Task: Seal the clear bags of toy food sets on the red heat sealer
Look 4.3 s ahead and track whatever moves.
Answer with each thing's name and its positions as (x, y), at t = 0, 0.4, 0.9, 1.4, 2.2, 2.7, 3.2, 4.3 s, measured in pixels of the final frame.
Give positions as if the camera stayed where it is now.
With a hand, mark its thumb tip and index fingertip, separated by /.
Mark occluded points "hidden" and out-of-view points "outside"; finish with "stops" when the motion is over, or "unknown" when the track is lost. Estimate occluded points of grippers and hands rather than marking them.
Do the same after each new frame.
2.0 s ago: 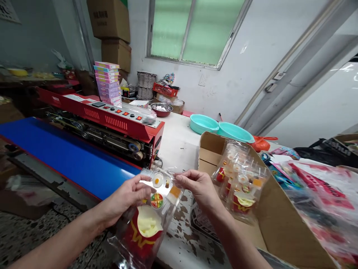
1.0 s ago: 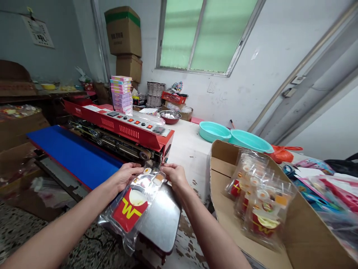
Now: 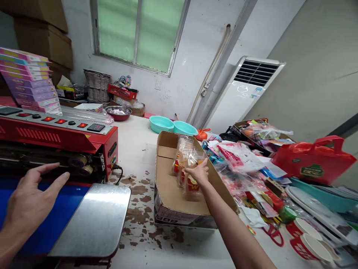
clear bag of toy fries and food: (194, 178) (144, 165) (91, 232) (77, 248) (47, 226) hidden hidden hidden
clear bag of toy fries and food: hidden (190, 173) (190, 173) (190, 173) (190, 173) (190, 173) (201, 159) (71, 237)
right hand: (185, 168)/(209, 158) (135, 169)/(175, 136) (122, 169)/(129, 170) (103, 180)/(111, 178) (98, 166)/(107, 163) (183, 157)/(200, 148) (190, 156)/(217, 147) (120, 168)/(126, 168)

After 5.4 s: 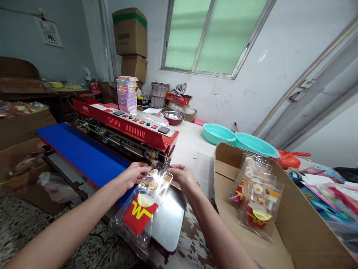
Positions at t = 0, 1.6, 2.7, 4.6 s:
clear bag of toy fries and food: (143, 206) (44, 139) hidden hidden
clear bag of toy fries and food: (260, 210) (207, 169) (167, 217) (162, 206)
left hand: (153, 167)/(150, 167) (213, 202)/(193, 161) (169, 188)/(172, 180) (162, 178)/(161, 177)
right hand: (167, 169)/(172, 167) (189, 179)/(230, 141) (190, 177)/(188, 179) (177, 182)/(179, 186)

